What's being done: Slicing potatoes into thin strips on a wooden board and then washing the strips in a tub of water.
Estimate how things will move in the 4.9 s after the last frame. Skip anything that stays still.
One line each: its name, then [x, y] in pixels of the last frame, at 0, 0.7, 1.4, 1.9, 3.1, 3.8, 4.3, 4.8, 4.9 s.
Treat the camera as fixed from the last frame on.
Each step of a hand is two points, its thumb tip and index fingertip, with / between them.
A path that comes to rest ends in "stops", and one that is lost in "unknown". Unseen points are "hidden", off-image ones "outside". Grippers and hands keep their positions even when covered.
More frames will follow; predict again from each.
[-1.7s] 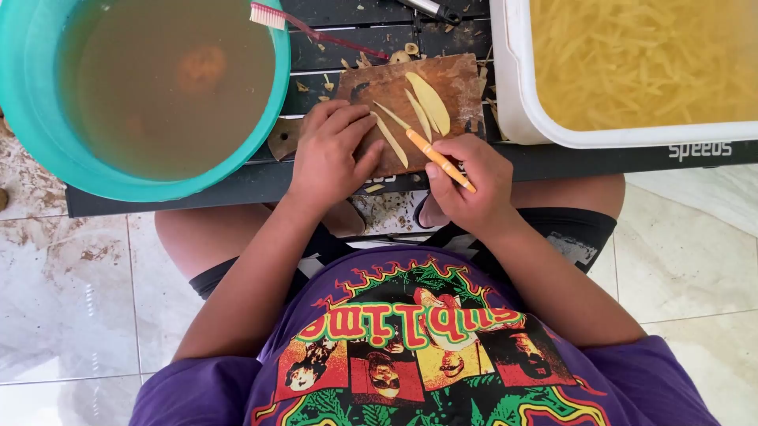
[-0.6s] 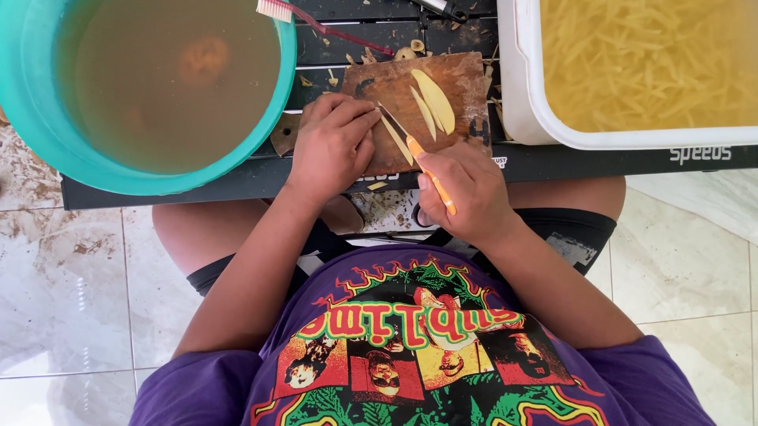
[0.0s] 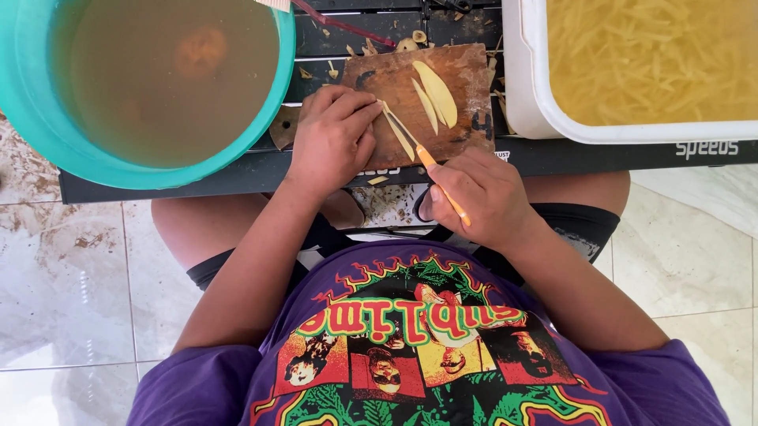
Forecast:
orange-handled knife: [425, 159] [436, 178] [434, 187] [442, 203] [480, 182] [505, 168] [495, 172] [479, 165] [472, 166]
narrow potato slice: [398, 133] [395, 132] [394, 132] [399, 138] [407, 148] [409, 144] [419, 145] hidden hidden
thin potato strip: hidden hidden hidden hidden hidden [470, 147] [481, 128] [487, 121] [475, 134]
left hand: [368, 123]/[381, 111] [368, 122]/[379, 104] [393, 140]/[378, 102] [394, 143]/[390, 100] [391, 129]/[388, 129] [397, 149]/[398, 132] [411, 144]/[407, 142] [440, 113]/[460, 93] [446, 130]/[446, 122]
right hand: [436, 188]/[429, 172] [447, 204]/[445, 191] [439, 215]/[439, 201] [452, 232]/[449, 220] [495, 205]/[483, 187] [530, 191]/[510, 173] [519, 206]/[501, 202] [509, 197]/[482, 200] [502, 199]/[476, 202]

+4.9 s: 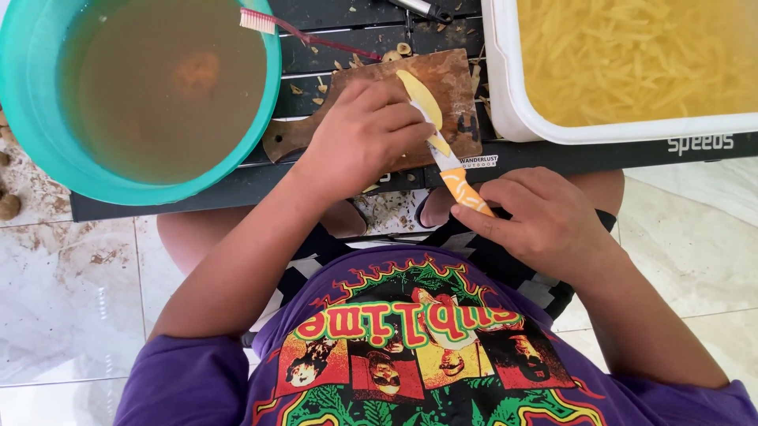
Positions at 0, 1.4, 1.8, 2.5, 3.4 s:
orange-handled knife: [451, 170] [464, 151] [470, 157] [459, 151] [461, 150]
narrow potato slice: hidden [388, 149] [391, 148] [388, 145] [409, 157]
thin potato strip: [408, 113] [408, 113] [399, 131] [397, 135] [412, 154]
thin potato strip: [436, 140] [382, 96] stops
left hand: [425, 136]/[425, 129] [367, 150]/[364, 146] [375, 146]/[380, 140] [379, 143]/[366, 130] [398, 146]/[405, 142]
right hand: [482, 201]/[456, 205] [480, 175]/[477, 159] [492, 181]/[490, 163] [488, 160]/[484, 146] [493, 155]/[484, 139]

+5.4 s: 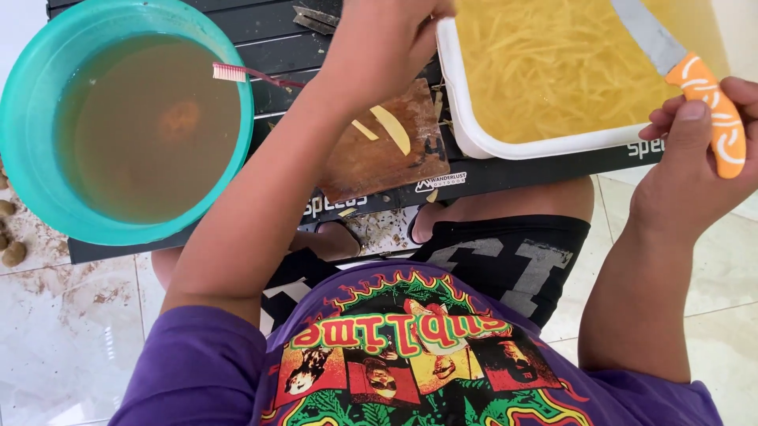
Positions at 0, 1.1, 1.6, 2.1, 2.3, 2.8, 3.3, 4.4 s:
orange-handled knife: [683, 71] [399, 187] [416, 177] [409, 177] [417, 176] [423, 183] [416, 176] [410, 171]
thin potato strip: [364, 129] [355, 148] [355, 148] [355, 149] [358, 146] [361, 140] [362, 135] [369, 134]
right hand: [696, 106]/[719, 86] [421, 215]/[421, 194] [427, 218]/[431, 198] [432, 218]/[427, 202] [443, 213]/[431, 189] [455, 210]/[440, 191] [451, 200]/[436, 182] [444, 193]/[431, 181]

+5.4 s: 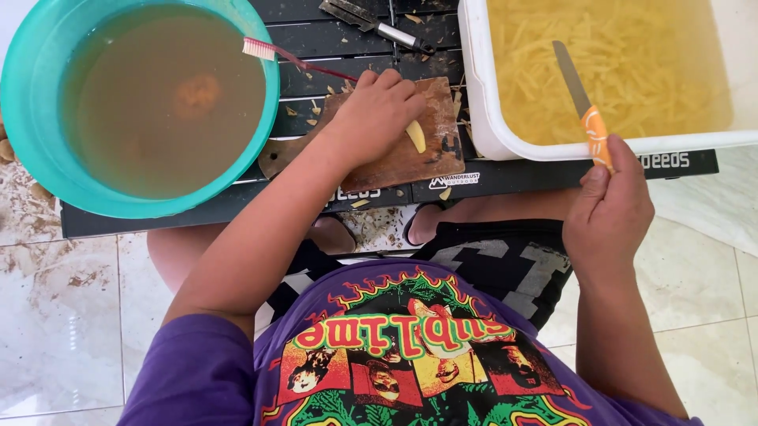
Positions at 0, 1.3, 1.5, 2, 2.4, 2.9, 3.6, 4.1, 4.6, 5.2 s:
orange-handled knife: [589, 115] [432, 138] [440, 136] [436, 137] [431, 134] [398, 116] [398, 127] [397, 129] [413, 151] [427, 187]
wide potato slice: [415, 131] [383, 140] stops
left hand: [398, 111]/[409, 111] [382, 163]/[378, 133] [378, 167]/[376, 121] [391, 170]/[396, 157] [390, 166]/[386, 146] [383, 160]/[379, 141] stops
right hand: [601, 171]/[616, 138] [439, 148]/[440, 130] [450, 149]/[451, 130] [444, 147]/[445, 127] [438, 143]/[439, 126] [400, 120]/[400, 105] [400, 131]/[398, 118] [401, 134]/[400, 124] [415, 151]/[413, 145] [431, 199]/[424, 188]

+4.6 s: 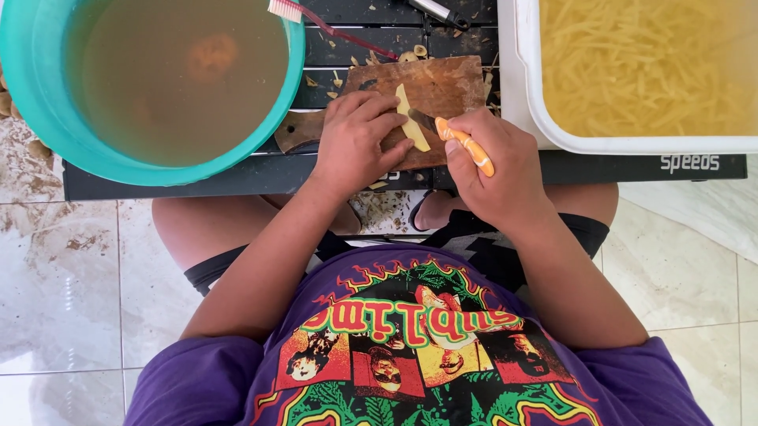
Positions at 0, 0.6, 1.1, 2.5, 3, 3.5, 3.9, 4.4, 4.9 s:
orange-handled knife: [450, 135] [462, 176] [490, 160] [454, 125] [431, 116] [440, 132] [453, 156] [472, 181] [477, 159]
left hand: [408, 140]/[404, 121] [408, 139]/[404, 122] [405, 164]/[399, 160] [394, 155]/[405, 132] stops
right hand: [453, 136]/[450, 129] [466, 188]/[458, 176] [496, 171]/[492, 155] [460, 133]/[458, 117] [434, 122]/[431, 108] [441, 140]/[439, 128] [452, 161]/[452, 151] [472, 187]/[470, 172] [483, 169]/[481, 154]

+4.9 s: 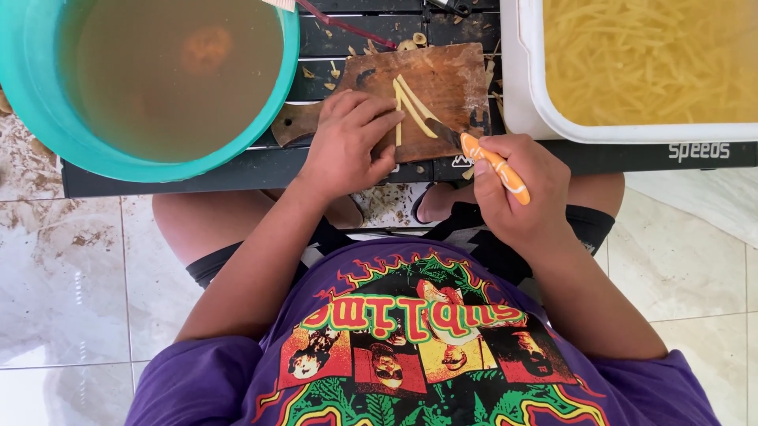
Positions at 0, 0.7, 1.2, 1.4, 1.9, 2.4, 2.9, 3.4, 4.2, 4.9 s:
orange-handled knife: [476, 150] [455, 142] [430, 135] [433, 142] [438, 153] [426, 156] [425, 157] [481, 147] [490, 140] [474, 150]
wide potato slice: [412, 109] [418, 106] [418, 106] [418, 106] [418, 106] [418, 106] [418, 106] [427, 117] [430, 106] [427, 108]
left hand: [392, 148]/[400, 119] [396, 133]/[393, 119] [398, 129]/[391, 113] [397, 135]/[391, 110] [376, 128]/[372, 110] [371, 126]/[364, 113] [360, 123]/[355, 112] [411, 115]/[417, 95] [411, 121]/[400, 112] [408, 126]/[400, 116]
right hand: [483, 160]/[480, 145] [460, 159]/[462, 137] [432, 160]/[434, 131] [439, 176]/[441, 142] [451, 194]/[458, 161] [444, 195]/[443, 163] [445, 197]/[440, 159] [492, 194]/[501, 156] [494, 183]/[505, 147] [483, 194]/[491, 159]

